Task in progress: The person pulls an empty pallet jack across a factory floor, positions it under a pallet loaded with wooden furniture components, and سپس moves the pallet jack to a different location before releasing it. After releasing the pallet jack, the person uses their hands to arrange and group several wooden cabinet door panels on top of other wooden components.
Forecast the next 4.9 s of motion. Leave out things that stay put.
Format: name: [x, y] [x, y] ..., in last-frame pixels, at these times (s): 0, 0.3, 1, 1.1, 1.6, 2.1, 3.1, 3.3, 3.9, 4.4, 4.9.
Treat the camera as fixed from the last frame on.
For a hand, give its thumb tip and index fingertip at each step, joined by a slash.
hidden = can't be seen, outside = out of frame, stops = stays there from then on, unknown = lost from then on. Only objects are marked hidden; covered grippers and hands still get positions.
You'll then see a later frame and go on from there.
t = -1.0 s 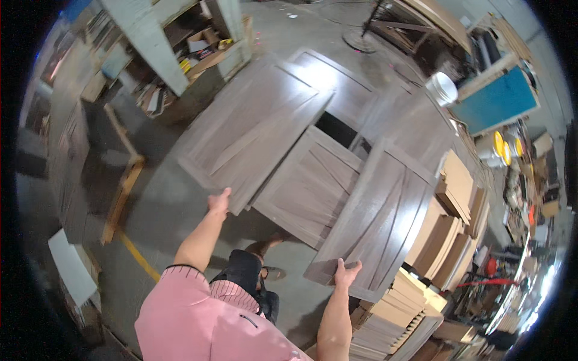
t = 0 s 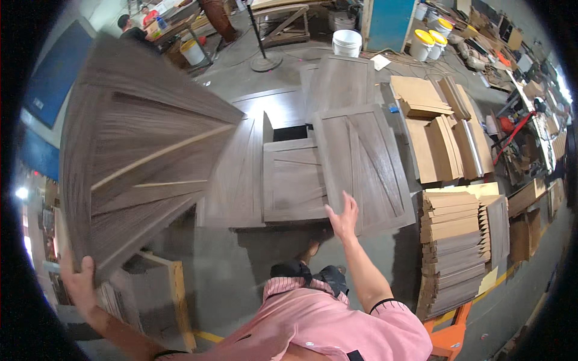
gray wood cabinet door with V-shaped trim: [140, 158] [221, 175] [278, 200] [277, 198] [277, 181] stops
left hand: [86, 258]/[68, 242] [95, 186]/[90, 163] [234, 238]/[241, 246] [233, 234]/[241, 243] [259, 208]/[251, 199] [352, 145]/[351, 133] [347, 142]/[349, 127] [347, 140]/[347, 127] [347, 141]/[349, 128] stops
right hand: [327, 209]/[346, 192] [304, 220]/[302, 223] [318, 201]/[321, 207] [309, 201]/[314, 203] [355, 216]/[369, 207] [353, 207]/[366, 200] [343, 204]/[356, 199] [343, 203]/[356, 198] [342, 204]/[354, 201] [343, 211]/[353, 206] [344, 234]/[353, 228]

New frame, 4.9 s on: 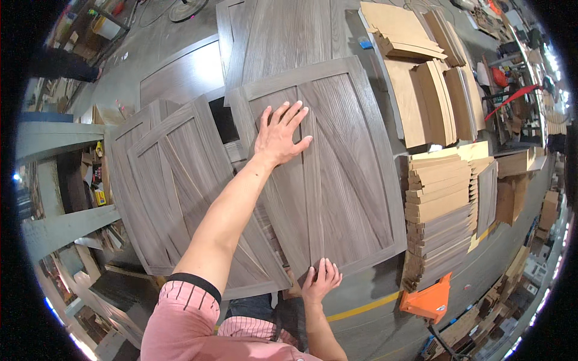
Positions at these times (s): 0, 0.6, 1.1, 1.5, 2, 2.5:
narrow gray wood trim strip: [313, 190] [316, 189] [316, 191] [314, 189] [304, 194] [302, 194]
left hand: [308, 138]/[305, 109] [311, 139]/[304, 108] [308, 141]/[303, 110] [307, 143]/[305, 110] [300, 140]/[292, 114] [306, 133]/[301, 105]
right hand: [312, 269]/[323, 261] [316, 265]/[330, 254] [313, 109]/[325, 92] [310, 105]/[320, 91] [298, 110]/[298, 101] [318, 131]/[324, 115]

